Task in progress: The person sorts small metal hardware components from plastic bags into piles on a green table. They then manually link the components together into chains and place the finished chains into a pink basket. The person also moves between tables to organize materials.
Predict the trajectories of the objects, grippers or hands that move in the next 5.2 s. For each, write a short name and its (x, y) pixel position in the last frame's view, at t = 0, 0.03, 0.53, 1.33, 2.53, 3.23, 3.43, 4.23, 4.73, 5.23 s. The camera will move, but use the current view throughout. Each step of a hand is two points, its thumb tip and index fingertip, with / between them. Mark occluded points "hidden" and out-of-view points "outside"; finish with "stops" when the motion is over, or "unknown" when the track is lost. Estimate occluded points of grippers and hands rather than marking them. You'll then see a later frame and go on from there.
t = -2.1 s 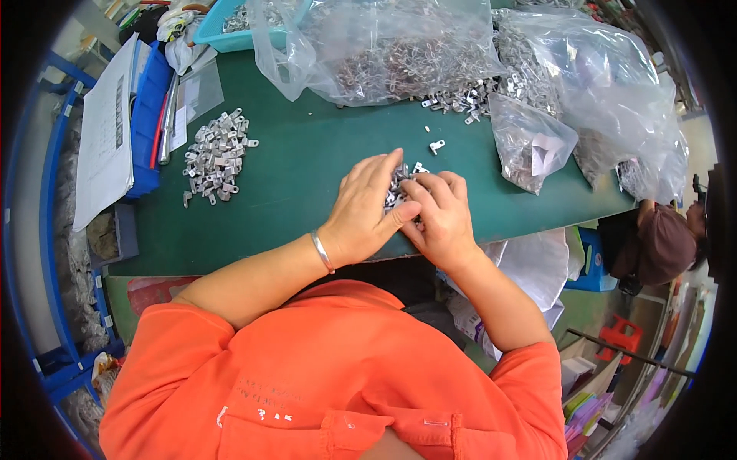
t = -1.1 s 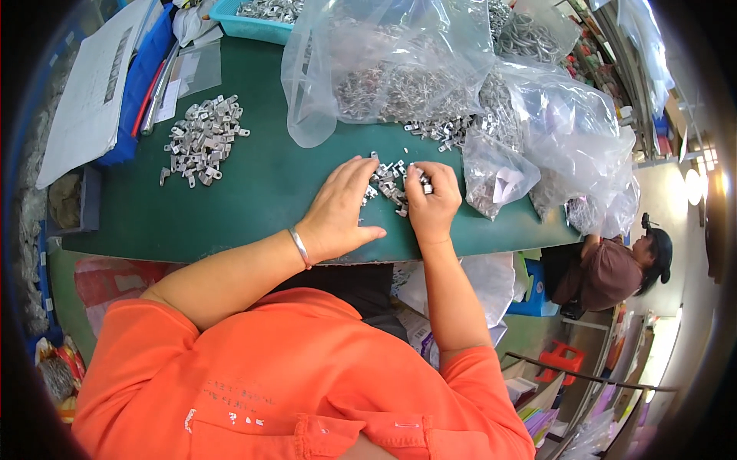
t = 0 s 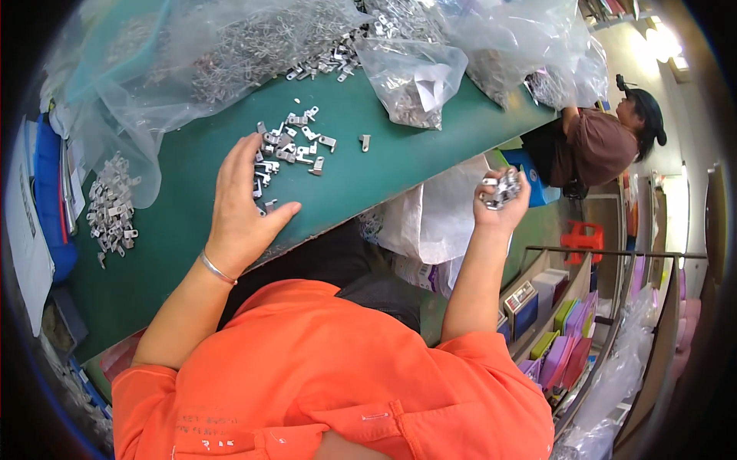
handful of small metal brackets: (286, 147) (286, 147) (280, 151) (260, 167) (278, 147) (473, 193) hidden hidden hidden hidden
large clear plastic bag: (219, 63) (219, 63) (219, 63) (219, 63) (219, 63) (219, 63) (219, 63) (219, 63) (219, 63) outside
left hand: (289, 206)/(261, 136) (290, 205)/(262, 136) (274, 183)/(249, 132) (230, 125)/(239, 115) (272, 151)/(262, 123) (345, 167)/(345, 135) (334, 149)/(330, 143) (344, 136)/(343, 137) (144, 215)/(23, 244) unknown
right hand: (519, 170)/(510, 170) (512, 179)/(503, 179) (476, 191)/(475, 187) (257, 211)/(268, 108) (272, 151)/(267, 140) (485, 175)/(478, 174) (466, 179)/(462, 174) (348, 112)/(322, 108) (467, 191)/(484, 184) outside

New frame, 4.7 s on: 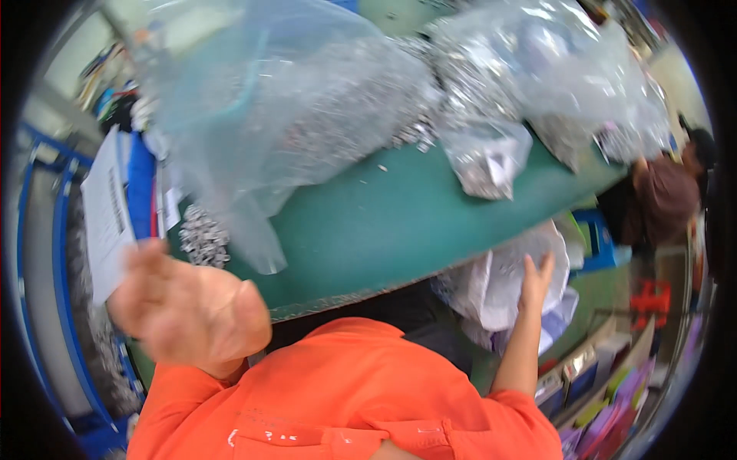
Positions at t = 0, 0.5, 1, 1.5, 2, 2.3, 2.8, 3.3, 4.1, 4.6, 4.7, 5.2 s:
large clear plastic bag: (305, 109) (336, 49) (421, 83) (376, 148) (335, 173) (337, 186) (326, 229) (297, 234) (274, 131) (368, 93) (366, 88) (307, 70)
pile of cross-shaped metal links: (351, 117) (329, 117) (396, 158) (387, 262) (378, 226) (375, 233) (373, 250) (334, 238) (297, 206) (327, 199) stops
left hand: (257, 267)/(154, 269) outside (283, 163)/(272, 142) (297, 103)/(299, 95) (297, 268)/(283, 259) (303, 288)/(291, 285) (274, 331)/(260, 336) (90, 345)/(61, 297) unknown
right hand: (533, 253)/(551, 245) (300, 57)/(321, 7) unknown

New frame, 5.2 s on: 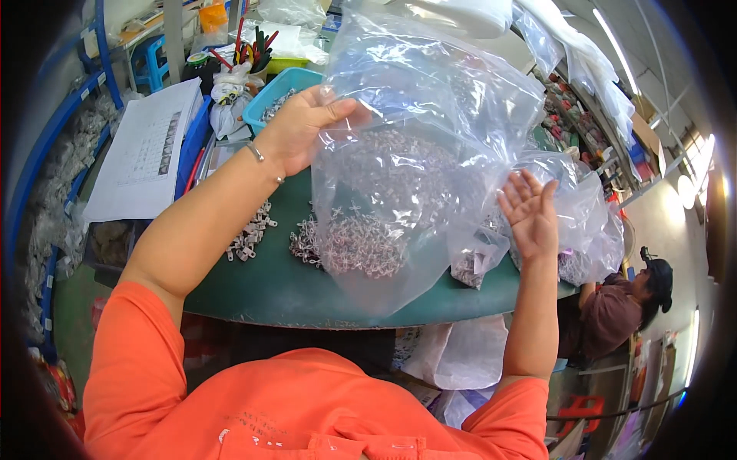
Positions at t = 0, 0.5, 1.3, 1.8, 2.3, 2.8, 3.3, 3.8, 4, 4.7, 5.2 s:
large clear plastic bag: (415, 155) (411, 159) (435, 174) (413, 169) (460, 151) (430, 144) (419, 153) (424, 154) (433, 147) stops
left hand: (352, 102)/(355, 99) (347, 96)/(336, 101) (347, 91)/(347, 72) (328, 70)/(309, 32) (344, 94)/(342, 71) (398, 146)/(404, 126) (416, 189)/(421, 158) (359, 260)/(370, 230) (354, 263)/(364, 235) stops
right hand: (541, 184)/(524, 173) (518, 183)/(509, 184) (558, 172)/(559, 171) (500, 199)/(502, 196) (556, 180)/(555, 161) (424, 204)/(418, 181) (424, 154)/(432, 142) (443, 155)/(448, 148) (512, 75)/(513, 75) (545, 1)/(546, 1) outside

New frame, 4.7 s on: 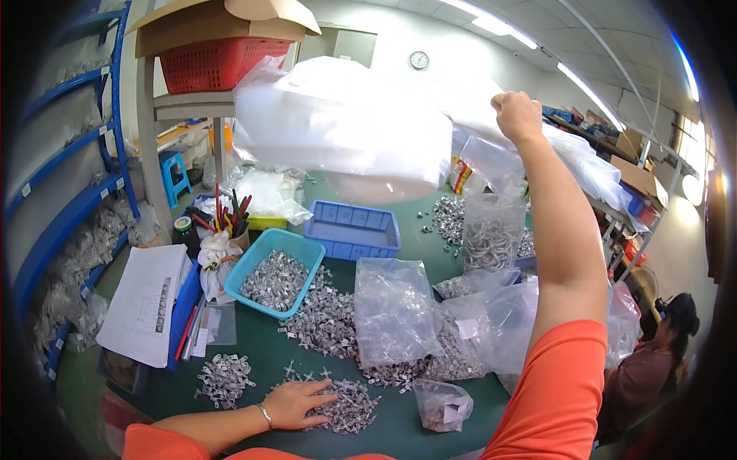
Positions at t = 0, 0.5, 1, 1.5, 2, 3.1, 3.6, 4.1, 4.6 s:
smaller clear plastic bag: (489, 113) (481, 106) (522, 81) (387, 371) (386, 366) (370, 407) (312, 347) (291, 340) (353, 300)
left hand: (327, 419)/(335, 397) (328, 419)/(335, 397) (331, 420)/(339, 398) (372, 404)/(388, 371) (379, 388)/(361, 391) (319, 391)/(312, 393) (273, 335)/(282, 348) (253, 306)/(246, 282) (286, 290)/(291, 278)
right hand: (493, 102)/(495, 101) (492, 78)/(497, 81) (577, 71)/(567, 70) (466, 362)/(447, 361) (355, 412)/(382, 382) (449, 395)/(449, 367) (333, 389)/(319, 368) (336, 390)/(325, 373) (364, 347)/(349, 331)

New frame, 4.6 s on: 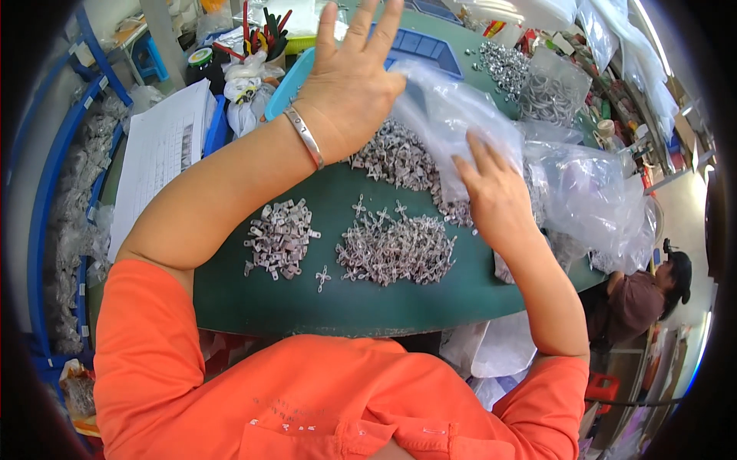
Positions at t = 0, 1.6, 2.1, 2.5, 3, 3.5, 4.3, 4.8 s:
pile of cross-shaped metal links: (396, 246) (417, 240) (398, 239) stops
smaller clear plastic bag: (458, 121) (473, 171) stops
cross-shaped metal link: hidden (386, 277) (386, 277) (384, 281) (390, 297) (390, 300) (386, 305) (371, 317)
left hand: (383, 102)/(392, 86) (393, 265)/(400, 240) (360, 263)/(363, 259) (367, 286)/(371, 280) (370, 297)/(375, 289) (370, 300)/(374, 293) (366, 302)/(370, 297) (353, 314)/(351, 308)
right hand: (470, 179)/(455, 158) (448, 275)/(455, 260) (426, 294)/(429, 286) (397, 285)/(398, 278) (399, 301)/(403, 294) (402, 303)/(400, 301) (399, 308)/(395, 304) (402, 289)/(399, 280)

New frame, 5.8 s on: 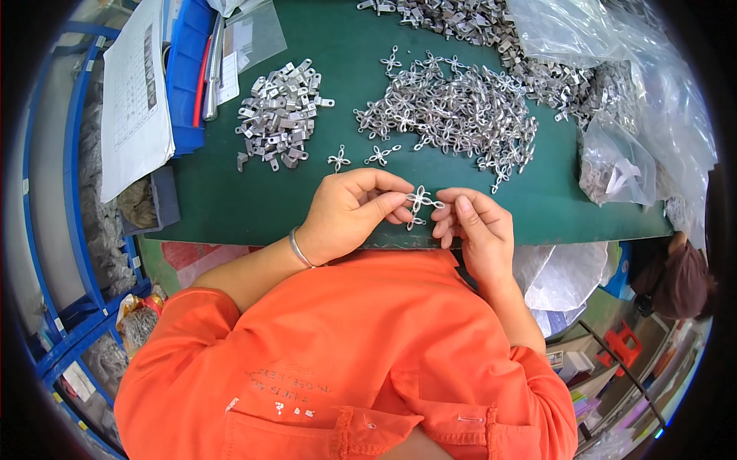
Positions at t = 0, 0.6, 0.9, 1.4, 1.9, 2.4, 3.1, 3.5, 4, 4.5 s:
cross-shaped metal link: (381, 155) (381, 155) (381, 155) (381, 155) (387, 175) (405, 192) (409, 215) stops
cross-shaped metal link: (339, 160) (339, 160) (339, 160) (339, 160) (339, 160) (339, 160) (338, 161) (372, 180) (420, 197) (414, 208)
left hand: (400, 195)/(408, 189) (399, 197)/(406, 190) (399, 200)/(406, 194) (366, 187)/(373, 179) (369, 165)/(367, 165) (387, 176)/(390, 180) (340, 171)/(337, 145) (361, 186)/(369, 158) (396, 202)/(400, 189) (391, 206)/(396, 198)
right hand: (462, 198)/(441, 193) (442, 212)/(435, 197) (440, 212)/(434, 200) (435, 217)/(433, 208) (417, 183)/(414, 166) (426, 205)/(428, 192) (443, 206)/(443, 197) (424, 196)/(421, 178) (438, 198)/(430, 192) (440, 209)/(438, 205)

